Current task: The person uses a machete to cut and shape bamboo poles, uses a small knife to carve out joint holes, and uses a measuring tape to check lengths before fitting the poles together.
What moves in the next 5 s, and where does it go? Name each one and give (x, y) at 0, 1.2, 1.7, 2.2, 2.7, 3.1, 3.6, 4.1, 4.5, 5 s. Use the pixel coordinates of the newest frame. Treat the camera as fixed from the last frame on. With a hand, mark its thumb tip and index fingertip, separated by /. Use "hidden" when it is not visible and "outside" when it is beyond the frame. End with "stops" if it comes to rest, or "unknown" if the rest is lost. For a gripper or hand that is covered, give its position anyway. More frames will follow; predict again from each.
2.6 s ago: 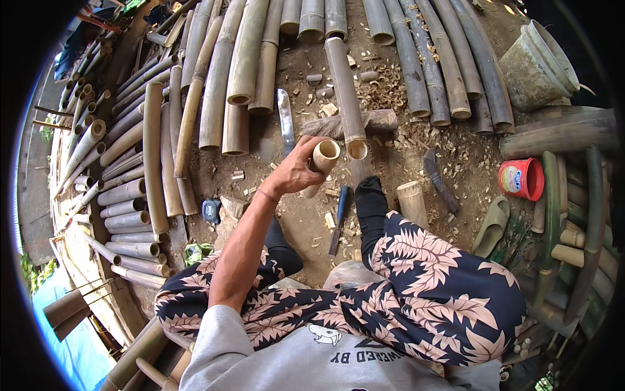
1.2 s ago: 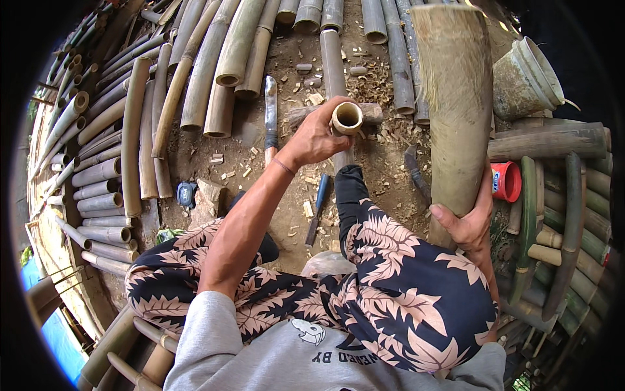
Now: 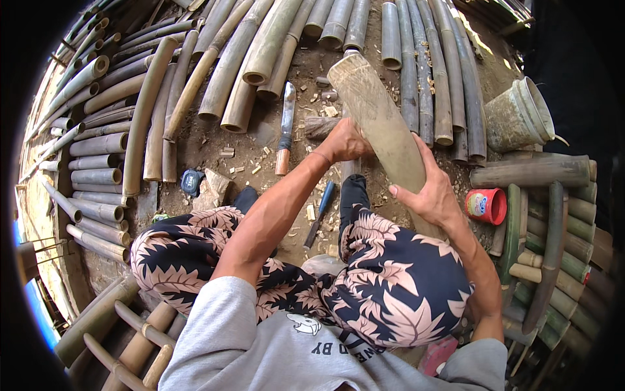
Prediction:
short pale bamboo tube: hidden (380, 137) (383, 136) (374, 130) (350, 144) (342, 138) (334, 138) (341, 127) (296, 138) (296, 138)
brown bamboo pole with a joint hole: (350, 168) (350, 168) (350, 168) (350, 168) (350, 168) (350, 168) (350, 168) (348, 142) (341, 133) (341, 133)
thick bamboo mallet: (381, 122) (511, 146) (511, 173) (412, 137) (340, 193) (351, 172) (403, 136) (432, 166) (409, 221) (409, 221)
left hand: (377, 148)/(383, 127) (384, 154)/(387, 135) (380, 154)/(383, 137) (379, 156)/(378, 136) (357, 159)/(353, 142) (342, 136)/(347, 132) (345, 151)/(347, 138) (354, 144)/(348, 127) (229, 141)/(226, 144) (172, 170)/(157, 168)
right hand: (397, 188)/(419, 131) (455, 187)/(477, 144) (447, 202)/(465, 165) (408, 205)/(434, 164) (377, 203)/(389, 172) (383, 196)/(399, 153) (429, 180)/(442, 132) (421, 215)/(445, 187) (409, 236)/(426, 223) (413, 236)/(427, 226)

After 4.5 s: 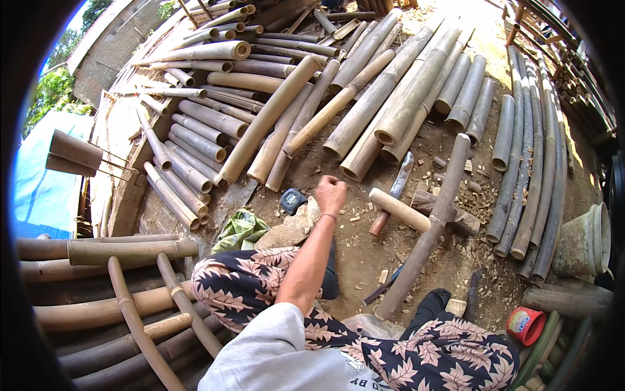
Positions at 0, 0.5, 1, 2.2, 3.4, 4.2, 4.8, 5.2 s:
short pale bamboo tube: (399, 210) (399, 210) (399, 210) (396, 202) (434, 231) (441, 220) (426, 208) (382, 170)
brown bamboo pole with a joint hole: (437, 220) (437, 220) (437, 220) (420, 218) (420, 228) (420, 239) (422, 232) (405, 201)
plain brown bamboo pole: (303, 119) (301, 115) (368, 121) (439, 228) (438, 235) stops
small curved knife: (473, 293) (473, 293) (473, 293) (473, 293) (470, 285) (484, 321) (482, 315) (480, 315)
left hand: (337, 185)/(333, 186) (272, 183)/(259, 174) (356, 206)/(351, 198) (412, 259)/(399, 235) (422, 268)/(402, 242) (429, 264)/(411, 237) (418, 261)/(403, 240) (379, 210)/(371, 205)
right hand: (450, 329)/(468, 322) (452, 330)/(468, 325) (472, 289)/(487, 275) (413, 267)/(420, 255) (459, 299)/(469, 295) (478, 314)/(485, 311) (469, 319)/(481, 316) (445, 312)/(458, 301)

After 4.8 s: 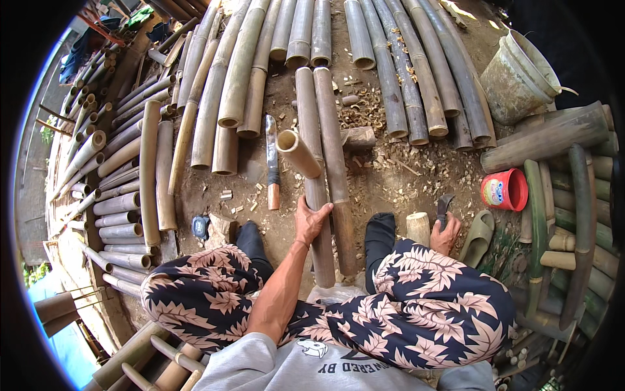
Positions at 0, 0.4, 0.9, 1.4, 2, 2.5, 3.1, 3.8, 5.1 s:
short pale bamboo tube: (298, 154) (244, 149) (245, 156) (245, 156) (245, 156) (242, 140) (269, 169) stops
brown bamboo pole with a joint hole: (314, 176) (283, 160) (287, 158) (287, 158) (287, 158) (281, 163) (298, 198) stops
blue and black tape measure: (200, 227) (200, 227) (200, 227) (201, 227) (303, 176) (411, 229) (345, 221) (398, 128) (439, 212)
small curved knife: (442, 213) (426, 218) stops
left hand: (331, 204)/(309, 193) (268, 183)/(264, 182) (247, 200)/(241, 201) (209, 229)/(193, 225) (304, 203)/(287, 187) (268, 201)/(257, 182) (321, 224)/(318, 214) (194, 251)/(197, 254) (187, 217)/(185, 217)
right hand: (436, 223)/(448, 212) (403, 232)/(409, 214) (380, 216)/(384, 201) (364, 209)/(367, 193) (305, 186)/(306, 166) (417, 229)/(412, 215) (350, 238)/(345, 204) (425, 132)/(416, 109) (437, 225)/(433, 211)

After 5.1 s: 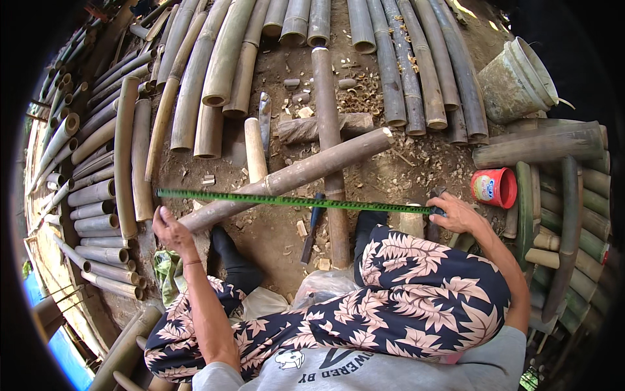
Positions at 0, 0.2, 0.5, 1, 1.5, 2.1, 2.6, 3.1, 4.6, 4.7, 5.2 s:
short pale bamboo tube: (255, 150) (252, 144) (219, 140) (172, 155) stops
brown bamboo pole with a joint hole: (283, 181) (281, 180) (255, 186) (214, 170) stops
plain brown bamboo pole: (330, 152) (330, 152) (330, 152) (330, 152) (300, 161) (257, 218) (266, 212) (280, 212) (276, 215) (273, 215) (266, 224)
blue and black tape measure: (436, 206) (452, 223) (455, 233) (447, 228) (450, 232) (407, 193) (399, 206) (400, 201) (393, 231) (406, 237) (413, 225)
left hand: (166, 208)/(164, 207) (261, 192)/(252, 168) (236, 204)/(235, 175) (243, 176)/(225, 160) (293, 187)/(287, 161) (250, 215)/(253, 213) (222, 214)/(227, 219) (213, 220)/(215, 226) (339, 202)/(336, 206) (335, 199)/(325, 192) (316, 217)/(305, 192)
right hand: (432, 218)/(428, 204) (447, 223)/(444, 213) (456, 221)/(452, 215) (449, 213)/(445, 207) (454, 219)/(452, 212) (405, 201)/(402, 187) (402, 212)/(399, 197) (396, 210)/(392, 193) (387, 236)/(391, 207) (400, 239)/(408, 213) (408, 228)/(420, 202)

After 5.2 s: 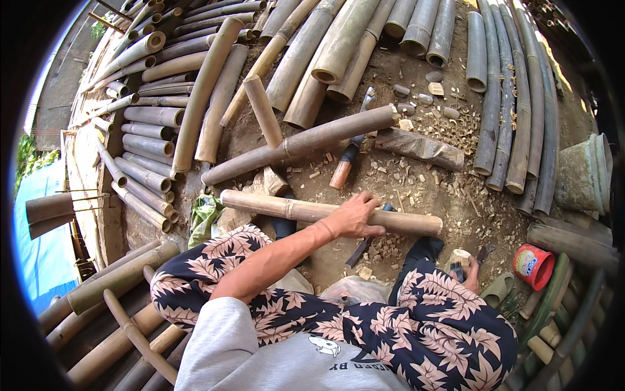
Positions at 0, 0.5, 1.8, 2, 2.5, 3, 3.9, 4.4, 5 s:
short pale bamboo tube: (264, 111) (264, 111) (264, 111) (264, 111) (264, 111) (264, 111) (250, 99) (248, 79) (374, 140)
brown bamboo pole with a joint hole: (295, 146) (295, 146) (295, 146) (295, 146) (295, 146) (295, 146) (293, 133) (314, 122) (370, 177)
blue and black tape measure: (457, 272) (408, 145) (427, 117) (426, 120) (386, 191) (443, 215) (488, 234) stops
machete with wooden handle: (353, 142) (353, 142) (353, 142) (353, 142) (353, 142) (353, 142) (355, 142) (435, 164) (490, 265)
left hand: (383, 229)/(381, 201) (317, 142)/(313, 142) (191, 179)/(191, 180) (191, 178)/(192, 179) (186, 196)/(185, 194) (366, 168)/(360, 160) (273, 118)/(258, 110) (267, 105)/(254, 92) (370, 170)/(358, 150)
right hand: (453, 273)/(472, 254) (413, 151)/(410, 117) (426, 120)/(427, 100) (424, 121)/(428, 103) (391, 186)/(399, 174) (443, 217)/(450, 204) (336, 175)/(355, 169) (423, 206)/(435, 194) (476, 281)/(488, 280)

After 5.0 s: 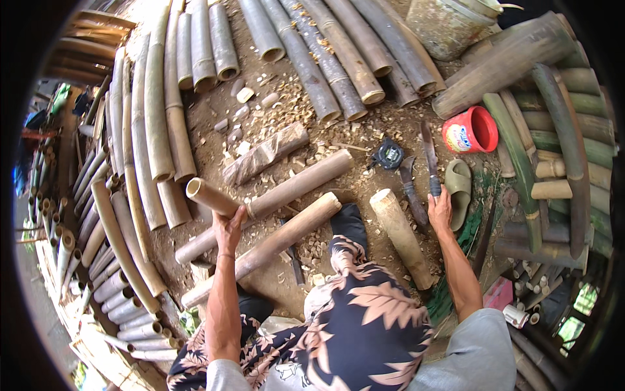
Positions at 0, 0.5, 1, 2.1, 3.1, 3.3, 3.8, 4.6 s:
short pale bamboo tube: (213, 197) (219, 186) stops
brown bamboo pole with a joint hole: (264, 205) (261, 192) stops
plain brown bamboo pole: (266, 250) (256, 250) (268, 217) (273, 209) (272, 205) stops
small curved knife: (412, 193) (412, 193) (412, 193) (412, 193) (412, 193) (412, 193) (399, 191) (379, 188)
left hand: (245, 210)/(228, 203) (243, 272)/(234, 250) (257, 226)/(230, 204) (245, 228)/(218, 199) (251, 235)/(229, 199) (254, 230)/(233, 195) (254, 217)/(236, 189) (255, 228)/(235, 197)
right hand: (431, 196)/(442, 185) (345, 216)/(328, 193) (345, 187)/(330, 169) (317, 192)/(308, 178) (310, 190)/(305, 179) (322, 183)/(317, 172) (432, 179)/(440, 171) (372, 186)/(381, 168)

